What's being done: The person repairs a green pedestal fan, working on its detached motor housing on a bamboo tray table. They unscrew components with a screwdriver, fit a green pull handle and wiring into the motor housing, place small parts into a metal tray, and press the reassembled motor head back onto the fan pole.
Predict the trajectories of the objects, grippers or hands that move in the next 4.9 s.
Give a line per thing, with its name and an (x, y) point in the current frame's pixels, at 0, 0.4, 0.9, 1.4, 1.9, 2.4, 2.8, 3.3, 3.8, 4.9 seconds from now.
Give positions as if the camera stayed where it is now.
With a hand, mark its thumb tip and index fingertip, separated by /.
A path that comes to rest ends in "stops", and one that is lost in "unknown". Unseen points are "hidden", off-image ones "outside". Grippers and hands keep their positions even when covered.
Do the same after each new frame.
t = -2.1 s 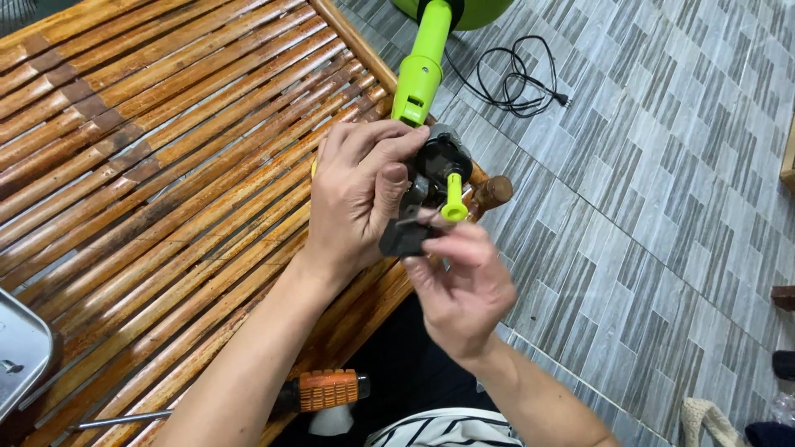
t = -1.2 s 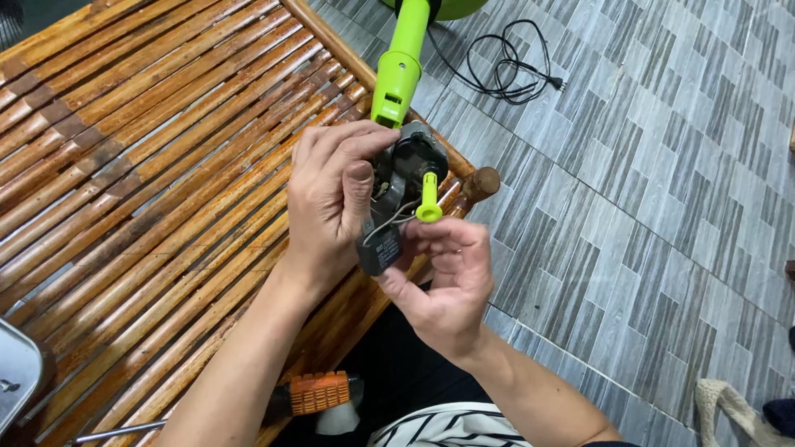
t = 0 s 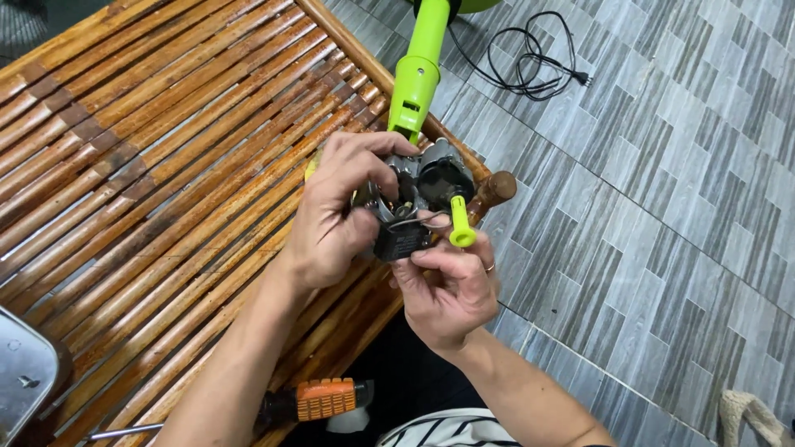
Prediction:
black capacitor with wires: (401, 238) (393, 219) (395, 187) (397, 176) (402, 183) (398, 184) (393, 178) (385, 171) (355, 159) (355, 149)
black gearbox cover with green pull knob: (456, 206) (456, 206) (456, 206) (456, 206) (455, 218) (444, 221) (436, 217) (427, 210) (405, 187) (405, 187)
metal fan motor head on green pole: (404, 190) (400, 191) (404, 214) (408, 209) (409, 219) (404, 222) (400, 221) (389, 223) (365, 215) (364, 206)
left hand: (375, 224)/(399, 199) (391, 221)/(387, 203) (395, 192)/(400, 170) (407, 180)/(398, 168) (409, 191)/(401, 174) (408, 193)/(403, 167) (400, 187)/(389, 155) (391, 181)/(389, 153) (377, 172)/(386, 136) (374, 168)/(389, 126)
right hand: (395, 251)/(419, 259) (396, 263)/(420, 255) (402, 255)/(441, 255) (403, 254)/(452, 239) (436, 236)/(462, 193) (429, 220)/(450, 187) (422, 222)/(445, 190) (423, 221)/(438, 182) (450, 185)/(413, 149) (432, 188)/(416, 144)

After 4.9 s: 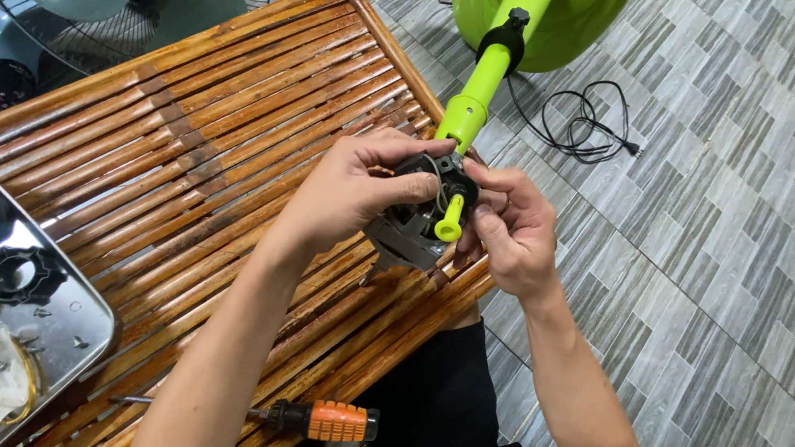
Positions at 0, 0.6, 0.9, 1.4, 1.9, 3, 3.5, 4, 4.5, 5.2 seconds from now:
black capacitor with wires: (416, 168) (415, 168) (417, 172) (422, 170) (422, 172) (414, 176) stops
black gearbox cover with green pull knob: (455, 205) (455, 205) (455, 205) (455, 205) (455, 205) (444, 217) (447, 222) (453, 225) (454, 223) (454, 217)
metal fan motor head on green pole: (414, 220) (415, 218) (416, 217) (422, 214) (426, 214) (408, 226) (407, 232) stops
left hand: (431, 187)/(450, 152) (432, 186)/(449, 150) (436, 192)/(455, 152) (439, 190)/(458, 156) (442, 194)/(455, 155) (430, 195)/(449, 159) (431, 202)/(450, 170) stops
right hand: (478, 214)/(471, 171) (481, 216)/(473, 174) (481, 218)/(473, 178) (478, 202)/(475, 177) (478, 202)/(479, 177) (440, 239)/(443, 231) (440, 251)/(444, 240) (439, 254)/(464, 256) (420, 280)/(454, 227) (435, 244)/(447, 233)

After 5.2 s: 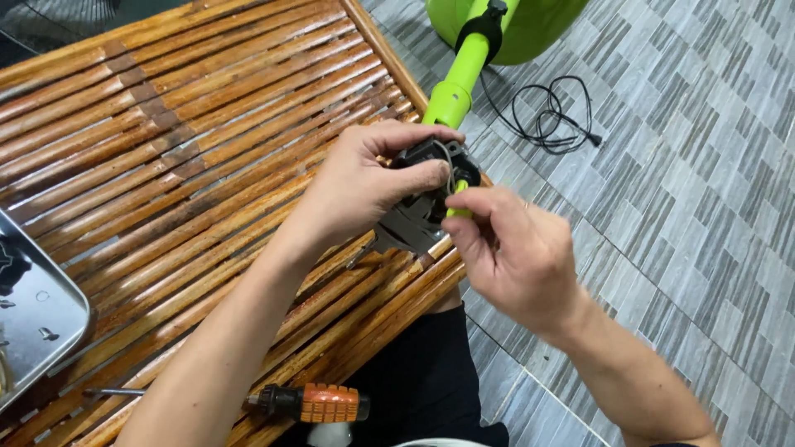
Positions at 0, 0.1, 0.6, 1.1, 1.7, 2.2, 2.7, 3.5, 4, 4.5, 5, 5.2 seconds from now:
black capacitor with wires: (422, 154) (421, 154) (420, 155) (422, 159) (427, 162) (417, 176) (444, 179) (432, 218) (462, 220) (492, 221) stops
black gearbox cover with green pull knob: (461, 187) (460, 189) (458, 190) (465, 191) (478, 186) (487, 182) (502, 191) (502, 191) (502, 191) (478, 206) (472, 223) (469, 224)
metal fan motor head on green pole: (416, 209) (415, 207) (415, 208) (428, 200) (443, 184) (449, 175) (475, 162) (453, 189) (447, 197) (443, 184) (445, 190) (445, 192)
left hand: (440, 174)/(458, 144) (439, 175)/(459, 141) (437, 173)/(454, 142) (442, 175)/(459, 144) (448, 178)/(469, 144) (438, 194)/(460, 154) (461, 190)/(473, 162) (436, 233)/(458, 217) (496, 240)/(487, 148) (492, 245)/(470, 220) (482, 261)/(462, 243) (480, 260)/(458, 241)
right hand: (443, 215)/(455, 203) (445, 224)/(456, 208) (441, 226)/(460, 184) (438, 222)/(451, 203) (451, 218)/(461, 198) (465, 217)/(458, 211) (454, 252)/(494, 229) (470, 232)/(503, 192) (463, 237)/(496, 191) (502, 210)/(489, 189) (503, 208)/(495, 191) (498, 209)/(495, 195)

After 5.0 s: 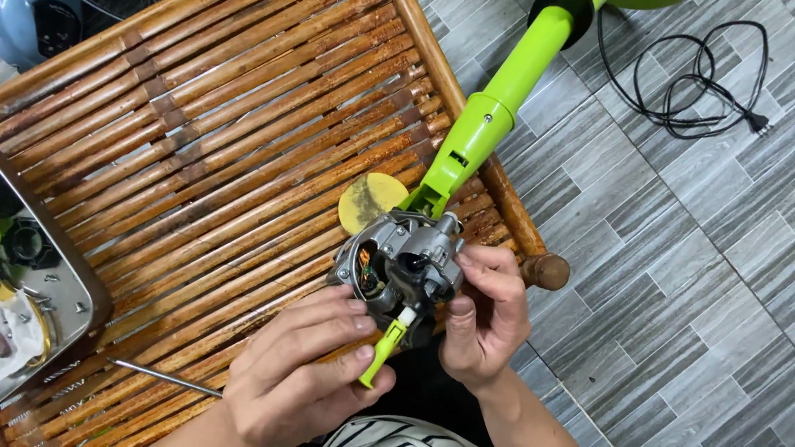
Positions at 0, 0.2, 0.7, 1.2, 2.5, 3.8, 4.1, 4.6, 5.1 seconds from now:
black gearbox cover with green pull knob: (404, 319) (403, 317) (310, 297) (363, 332) (368, 369) (310, 356) (333, 336) (339, 323) (358, 314)
metal fan motor head on green pole: (397, 261) (397, 262) (404, 284) (376, 280) (353, 271) (336, 274) (356, 269) (346, 261) (346, 248)
left hand: (396, 370)/(369, 355) (397, 366)/(369, 347) (282, 342)/(278, 306) (345, 372)/(322, 355) (403, 422)/(374, 309) (351, 369)/(288, 299) (362, 336)/(298, 288) (356, 318)/(304, 276) (357, 316)/(323, 270)
right hand: (455, 301)/(461, 269) (450, 300)/(461, 273) (426, 358)/(479, 272) (369, 377)/(446, 247) (376, 425)/(424, 236) outside/(408, 239) outside/(418, 243) (415, 444)/(404, 246) (405, 438)/(415, 237)

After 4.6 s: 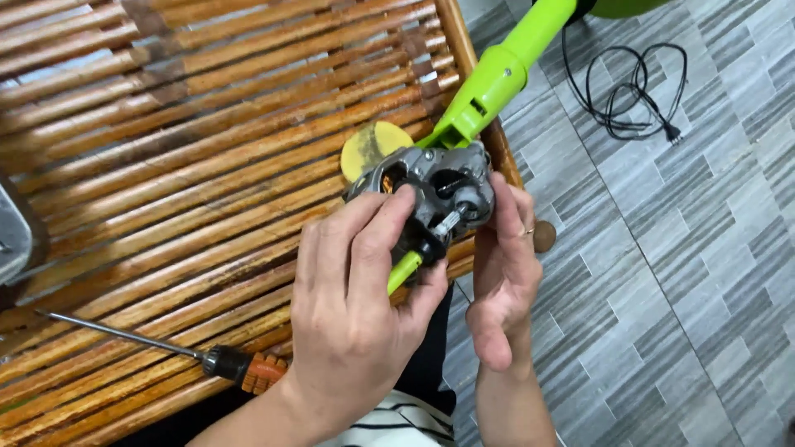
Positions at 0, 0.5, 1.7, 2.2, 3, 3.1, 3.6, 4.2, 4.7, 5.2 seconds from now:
black gearbox cover with green pull knob: (415, 256) (448, 242) (459, 227) (464, 231) (470, 228) (473, 229) (473, 223) (452, 247) (459, 238) (480, 238)
metal fan motor head on green pole: (422, 190) (422, 176) (471, 178) (481, 180) (476, 172) (473, 172) (472, 178) (464, 185) (465, 187) (454, 192)
left hand: (427, 254)/(406, 189) (441, 247)/(439, 180) (457, 233)/(476, 157) (456, 243)/(486, 169) (473, 234)/(468, 191) (470, 234)/(477, 194) (472, 241)/(493, 230) (458, 252)/(421, 204) (465, 249)/(469, 248) (490, 238)/(485, 221)
right hand: (505, 377)/(485, 180) (496, 372)/(494, 173) (493, 354)/(486, 178) (500, 358)/(494, 183) (499, 345)/(499, 186) (496, 346)/(497, 186) (501, 342)/(496, 196) (458, 300)/(503, 193) (511, 333)/(487, 206) (490, 369)/(483, 204)

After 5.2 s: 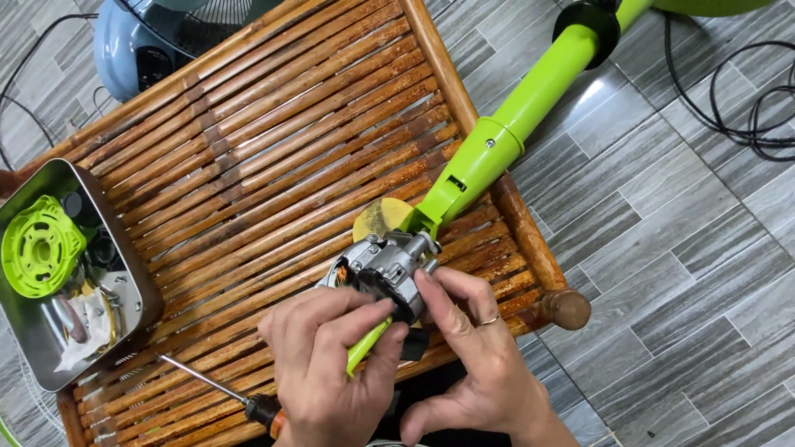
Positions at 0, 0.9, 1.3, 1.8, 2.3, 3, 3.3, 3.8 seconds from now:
black gearbox cover with green pull knob: (383, 323) (389, 324) (382, 322) (371, 324) (349, 335) (341, 341) (350, 321) (344, 313)
metal fan motor head on green pole: (379, 273) (377, 277) (381, 278) (377, 281) (352, 300) (344, 303) (354, 286) (340, 292)
left hand: (406, 319)/(385, 307) (397, 327)/(375, 326) (420, 338)/(372, 310) (402, 326)/(326, 272) (371, 339)/(305, 280) (362, 347)/(305, 297) (367, 343)/(309, 282) (351, 320)/(301, 293)
right hand: outside/(417, 280) outside/(420, 287) (390, 412)/(416, 283) (390, 400)/(422, 278) (397, 321)/(411, 288) (404, 317)/(400, 289) (431, 301)/(399, 266) (389, 298)/(376, 267)

